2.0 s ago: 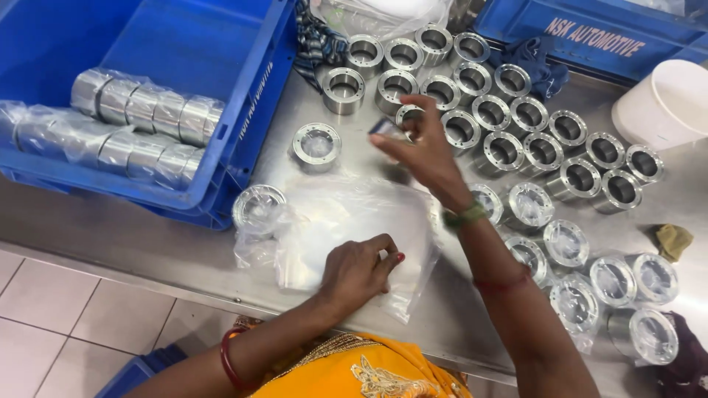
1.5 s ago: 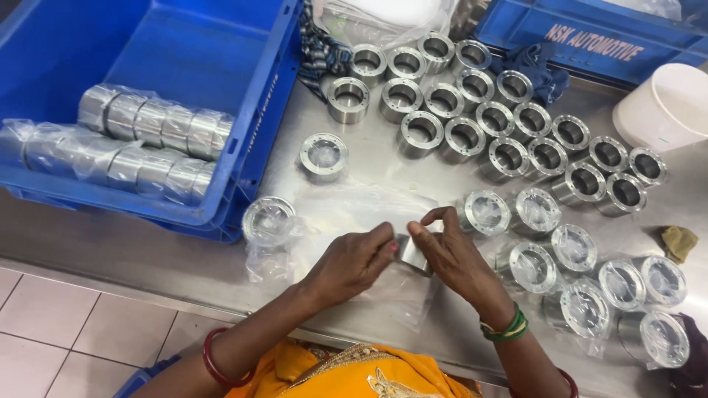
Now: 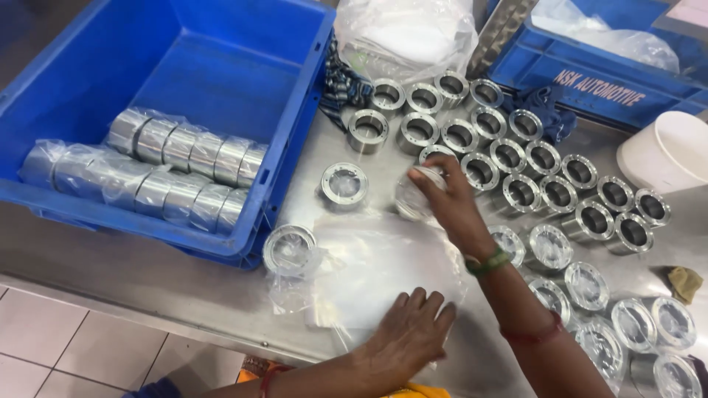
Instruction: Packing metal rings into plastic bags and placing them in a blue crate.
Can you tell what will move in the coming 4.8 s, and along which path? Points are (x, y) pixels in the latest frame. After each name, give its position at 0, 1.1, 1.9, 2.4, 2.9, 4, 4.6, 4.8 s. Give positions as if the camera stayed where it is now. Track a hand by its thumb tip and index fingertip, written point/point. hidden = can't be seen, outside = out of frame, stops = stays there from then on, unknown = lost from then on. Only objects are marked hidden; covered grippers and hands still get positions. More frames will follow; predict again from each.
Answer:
metal ring: (418, 193) (379, 186) stops
metal ring: (438, 161) (423, 171) (436, 293) (425, 298) (456, 290) (415, 193) (426, 192) (426, 192)
bagged metal ring: (291, 252) (291, 252) (291, 252) (291, 252) (291, 252) (276, 247) stops
clear plastic bag: (418, 196) (379, 187) stops
clear plastic bag: hidden (405, 318) (411, 334) (448, 297) (457, 292) (415, 192) (426, 192) (426, 192)
left hand: (439, 356)/(447, 312) (426, 292)/(425, 295) (431, 290)/(422, 290) (460, 344)/(461, 285) (466, 320)/(439, 270) (270, 290)/(294, 254) (281, 258)/(270, 262) (279, 274)/(277, 249)
right hand: (414, 174)/(422, 166) (400, 190)/(423, 154) (434, 274)/(442, 271) (434, 319)/(437, 306) (457, 330)/(461, 303) (409, 172)/(417, 164) (296, 247)/(296, 234) (295, 260)/(296, 255)

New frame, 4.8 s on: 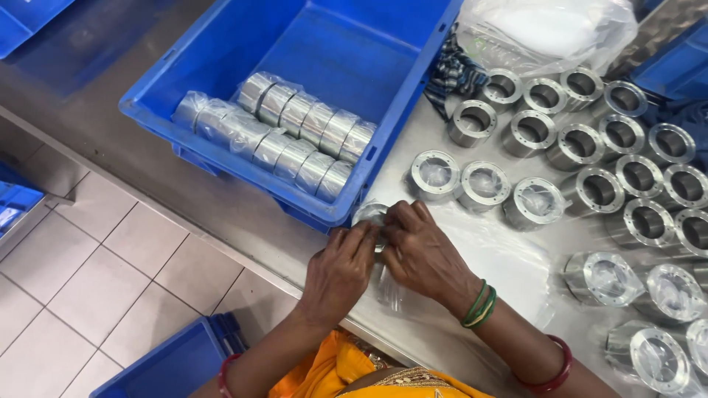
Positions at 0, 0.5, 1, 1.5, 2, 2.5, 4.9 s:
bagged metal ring: (373, 222) (378, 218) (432, 242) (420, 253) (440, 249) stops
bagged metal ring: (603, 280) (603, 280) (603, 280) (603, 280) (612, 288) (609, 289) (600, 231)
left hand: (368, 250)/(372, 226) (372, 247)/(374, 221) (424, 244)/(409, 198) (422, 334)/(434, 309) (471, 315)/(461, 296) (600, 327)/(630, 275) (579, 219)/(611, 181)
right hand: (385, 241)/(387, 236) (384, 249)/(387, 230) (433, 217)/(416, 199) (403, 230)/(411, 227) (639, 289)/(649, 269) (631, 311)/(666, 271) (550, 232)/(626, 165)

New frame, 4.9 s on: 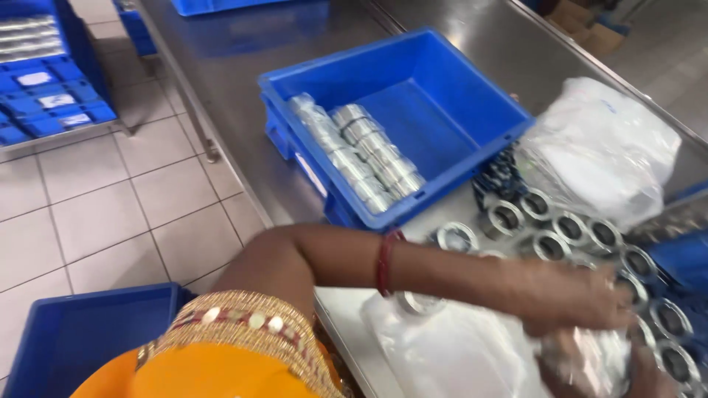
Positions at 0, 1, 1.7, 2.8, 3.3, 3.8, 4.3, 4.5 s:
metal ring: (505, 279) (505, 279) (518, 248) hidden hidden hidden hidden hidden
bagged metal ring: (455, 240) (455, 240) (455, 240) (440, 133) (368, 108) hidden hidden hidden
clear plastic bag: (505, 279) (505, 279) (518, 248) hidden hidden hidden hidden hidden
left hand: (571, 340)/(611, 317) (450, 184)/(450, 169) (513, 210)/(518, 195) (438, 122)/(432, 107) (400, 68)/(393, 80) (398, 117)/(369, 130) (419, 180)/(436, 174) (547, 376)/(569, 358)
right hand: (539, 329)/(623, 296) (490, 158)/(498, 158) (489, 261)/(508, 234) (451, 116)/(443, 107) (378, 92)/(371, 89) (554, 196)/(543, 189) outside outside

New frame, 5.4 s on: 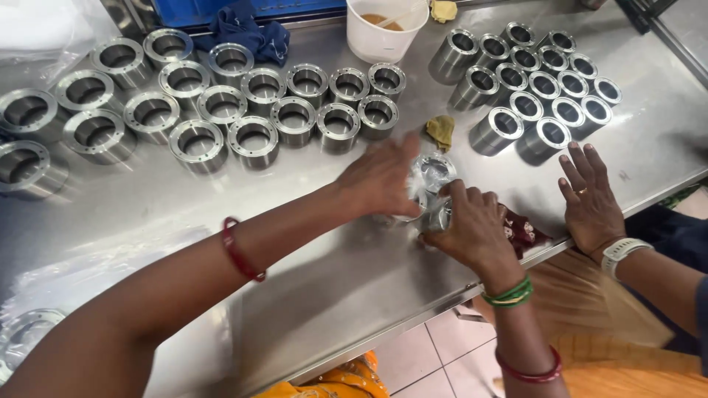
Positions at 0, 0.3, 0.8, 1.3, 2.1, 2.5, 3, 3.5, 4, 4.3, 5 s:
bagged metal ring: (412, 201) (431, 204) (345, 240) (251, 267) outside outside hidden hidden hidden hidden hidden
bagged metal ring: (438, 217) (431, 248) (388, 260) (257, 274) outside outside hidden hidden hidden hidden hidden
bagged metal ring: (435, 172) (435, 172) (435, 172) (435, 172) hidden hidden hidden (430, 178) (431, 203) stops
metal ring: (377, 116) (377, 116) (377, 116) (377, 116) (377, 116) (377, 116) (377, 116) (377, 116) (390, 145) (324, 259) (299, 281)
left hand: (411, 215)/(408, 150) (427, 230)/(438, 175) (340, 282)/(364, 212) (220, 299)/(215, 244) outside outside outside unknown
right hand: (420, 243)/(445, 193) (420, 275)/(440, 221) (371, 284)/(387, 222) (271, 296)/(253, 227) outside outside outside (434, 167)/(438, 150) (363, 169)/(384, 128) (306, 283)/(314, 229) (280, 290)/(289, 251)

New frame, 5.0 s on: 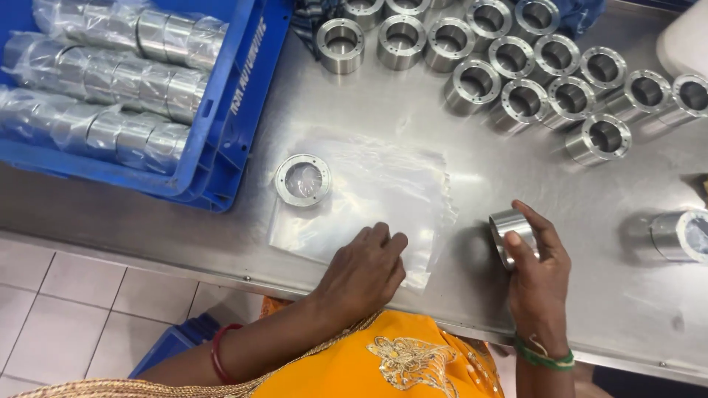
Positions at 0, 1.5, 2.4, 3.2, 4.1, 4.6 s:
metal ring: (513, 238) hidden (517, 261) (645, 218) stops
metal ring: (601, 139) (601, 139) (601, 139) (544, 165) (488, 199) (454, 218)
clear plastic bag: (407, 260) (413, 216) (515, 262) (645, 218) stops
clear plastic bag: hidden hidden hidden (410, 256) (442, 254) (459, 253)
left hand: (398, 264)/(392, 249) (457, 243)/(451, 241) (477, 302)/(475, 247) (406, 253)/(396, 244) (469, 233)/(463, 228) (455, 232)/(442, 202)
right hand: (501, 236)/(513, 208) (413, 254)/(437, 216) (510, 255)/(552, 236) (509, 181)/(564, 142) (433, 232)/(463, 199) (460, 254)/(458, 233)

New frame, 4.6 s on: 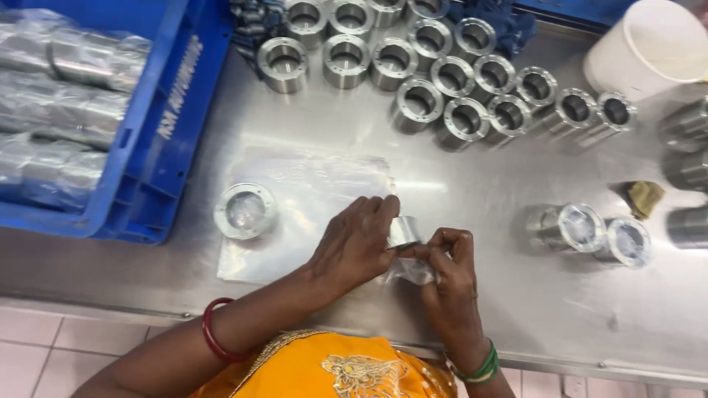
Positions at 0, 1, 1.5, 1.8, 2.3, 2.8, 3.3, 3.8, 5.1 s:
metal ring: (404, 232) (501, 250) (546, 259) stops
metal ring: (462, 122) (462, 122) (440, 221) (434, 247) (361, 261) (401, 259) (440, 260) (497, 221) (517, 197)
metal ring: (506, 118) (506, 118) (506, 118) (506, 118) (506, 118) (506, 118) (506, 118) (506, 118) (419, 242)
clear plastic bag: (412, 265) (501, 261) (546, 259) stops
clear plastic bag: hidden hidden (363, 276) (358, 279) (348, 295) (434, 266) (439, 263) (496, 221) (517, 197)
left hand: (405, 246)/(391, 217) (363, 279)/(355, 269) (346, 260)/(340, 259) (361, 285)/(336, 268) (333, 245)/(322, 248) (399, 290)/(405, 251) (440, 294)/(420, 251) (365, 260)/(352, 254) (356, 280)/(340, 282)
right hand: (412, 267)/(409, 246) (457, 148)/(483, 106) (412, 243)/(441, 188) (425, 254)/(432, 211) (359, 250)/(378, 227) (415, 269)/(418, 262) (422, 278)/(445, 242) (490, 196)/(493, 189) (418, 253)/(417, 207)

